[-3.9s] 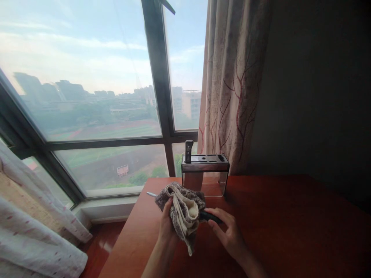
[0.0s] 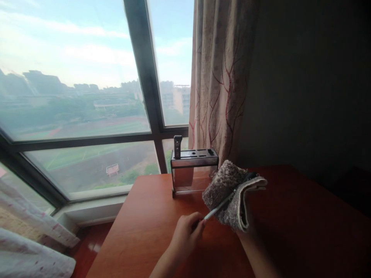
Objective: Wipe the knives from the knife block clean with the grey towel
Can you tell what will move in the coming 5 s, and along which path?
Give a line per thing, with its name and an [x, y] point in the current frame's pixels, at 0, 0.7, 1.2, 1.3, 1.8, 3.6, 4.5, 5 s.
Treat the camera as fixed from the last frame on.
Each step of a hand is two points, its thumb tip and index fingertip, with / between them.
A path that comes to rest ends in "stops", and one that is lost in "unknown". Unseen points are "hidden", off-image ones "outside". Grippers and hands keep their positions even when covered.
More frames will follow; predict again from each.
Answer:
grey towel: [233, 195] [228, 196] [223, 196] [225, 196] [227, 196] [224, 200] stops
black-handled sharpening steel: [219, 208] [215, 207] [211, 213] [211, 213] [210, 213] [212, 203] [211, 212] [207, 208]
left hand: [207, 220]/[205, 231] [210, 223]/[208, 238] [209, 222]/[208, 235] [209, 220]/[210, 237] [208, 219]/[211, 238] [203, 221]/[201, 224] [207, 220]/[205, 236] [204, 215]/[205, 229]
right hand: [243, 191]/[228, 188] [234, 189]/[228, 191] [228, 198]/[229, 192] [225, 195]/[228, 187] [226, 194]/[229, 188] [229, 193]/[223, 194] [225, 194]/[226, 185] [222, 196]/[225, 188]

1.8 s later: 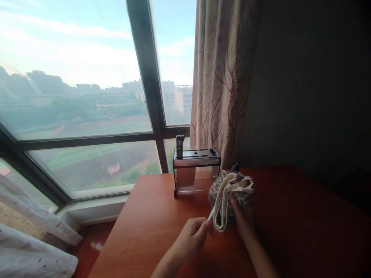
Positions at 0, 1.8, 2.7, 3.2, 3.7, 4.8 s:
grey towel: [230, 196] [226, 200] [224, 198] [227, 199] [224, 204] [224, 198]
black-handled sharpening steel: [213, 212] [214, 203] [214, 212] [209, 207] [214, 211] [210, 211]
left hand: [211, 219]/[213, 238] [205, 221]/[203, 224] [209, 220]/[208, 236] [206, 215]/[207, 228] [207, 221]/[203, 236] [205, 215]/[204, 235]
right hand: [228, 194]/[231, 188] [231, 193]/[225, 194] [227, 194]/[228, 185] [224, 196]/[228, 188] [232, 195]/[219, 199] [223, 196]/[224, 191]

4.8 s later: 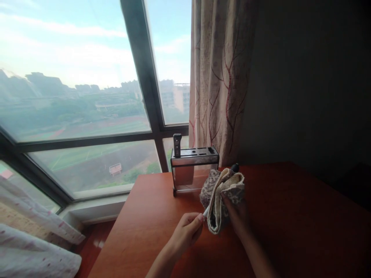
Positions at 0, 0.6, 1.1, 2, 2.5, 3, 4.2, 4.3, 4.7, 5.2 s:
grey towel: [222, 195] [234, 192] [237, 191] [232, 195] [230, 191] [227, 194] [228, 191] [230, 191] [225, 195] [224, 192]
black-handled sharpening steel: [208, 209] [204, 196] [217, 206] [218, 211] [211, 209] [213, 211] [209, 203] [210, 203] [212, 207] [206, 208]
left hand: [203, 213]/[202, 233] [195, 209]/[202, 225] [203, 216]/[205, 223] [209, 219]/[213, 230] [205, 214]/[205, 226] [205, 214]/[206, 231] [200, 212]/[202, 218] [201, 212]/[203, 222] [205, 214]/[206, 228] [203, 215]/[204, 224]
right hand: [222, 194]/[222, 189] [243, 189]/[236, 186] [242, 189]/[234, 183] [237, 194]/[228, 195] [229, 189]/[233, 180] [231, 193]/[228, 189] [228, 190]/[230, 182] [229, 191]/[232, 183] [227, 198]/[226, 189] [227, 191]/[228, 183]

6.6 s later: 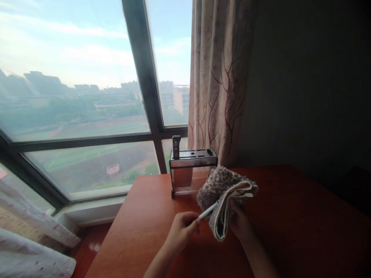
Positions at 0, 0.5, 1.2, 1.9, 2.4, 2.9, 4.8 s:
grey towel: [225, 198] [225, 199] [227, 199] [226, 195] [228, 195] [230, 197] [217, 205]
left hand: [202, 220]/[203, 227] [202, 219]/[201, 226] [200, 217]/[200, 228] [198, 221]/[201, 227] [203, 219]/[204, 226] [202, 219]/[209, 233] [201, 215]/[201, 227]
right hand: [230, 198]/[226, 193] [229, 201]/[228, 196] [230, 201]/[231, 192] [225, 196]/[229, 186] [228, 195]/[230, 187] [229, 196]/[230, 187] [221, 205]/[219, 199]

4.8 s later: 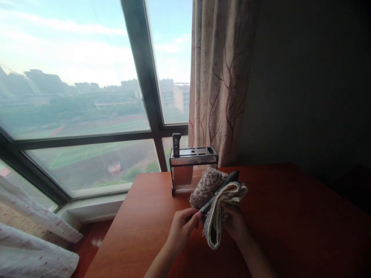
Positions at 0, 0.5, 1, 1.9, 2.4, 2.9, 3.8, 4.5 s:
grey towel: [217, 202] [222, 208] [220, 207] [217, 205] [217, 205] [218, 206] [229, 192] [230, 198]
black-handled sharpening steel: [206, 206] [210, 211] [206, 205] [208, 210] [210, 207] [207, 206] [212, 205] [216, 220]
left hand: [201, 213]/[201, 225] [203, 218]/[203, 229] [202, 212]/[203, 223] [202, 213]/[208, 231] [201, 215]/[200, 225] [199, 211]/[201, 222] [203, 215]/[203, 221] [211, 224]/[210, 242]

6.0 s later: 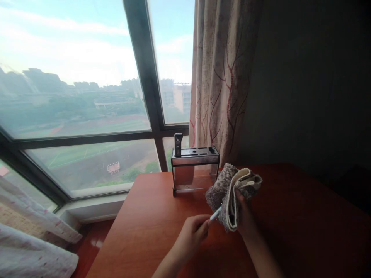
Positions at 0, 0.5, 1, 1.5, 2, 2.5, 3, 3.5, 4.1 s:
grey towel: [233, 194] [236, 192] [236, 197] [233, 192] [238, 195] [238, 192] [241, 194] [242, 191] [244, 192]
black-handled sharpening steel: [216, 213] [214, 208] [216, 219] [207, 208] [212, 216] [207, 208] [210, 217] [208, 211] [207, 213]
left hand: [213, 220]/[216, 231] [202, 219]/[207, 211] [211, 226]/[216, 235] [200, 214]/[200, 216] [207, 219]/[209, 232] [201, 214]/[200, 221] [205, 218]/[208, 233] [204, 218]/[203, 223] [205, 220]/[203, 222]
right hand: [236, 189]/[232, 184] [239, 187]/[232, 184] [241, 190]/[230, 189] [236, 189]/[234, 183] [245, 190]/[235, 185] [241, 189]/[238, 184] [247, 190]/[242, 183] [244, 187]/[245, 181] [244, 188]/[245, 182]

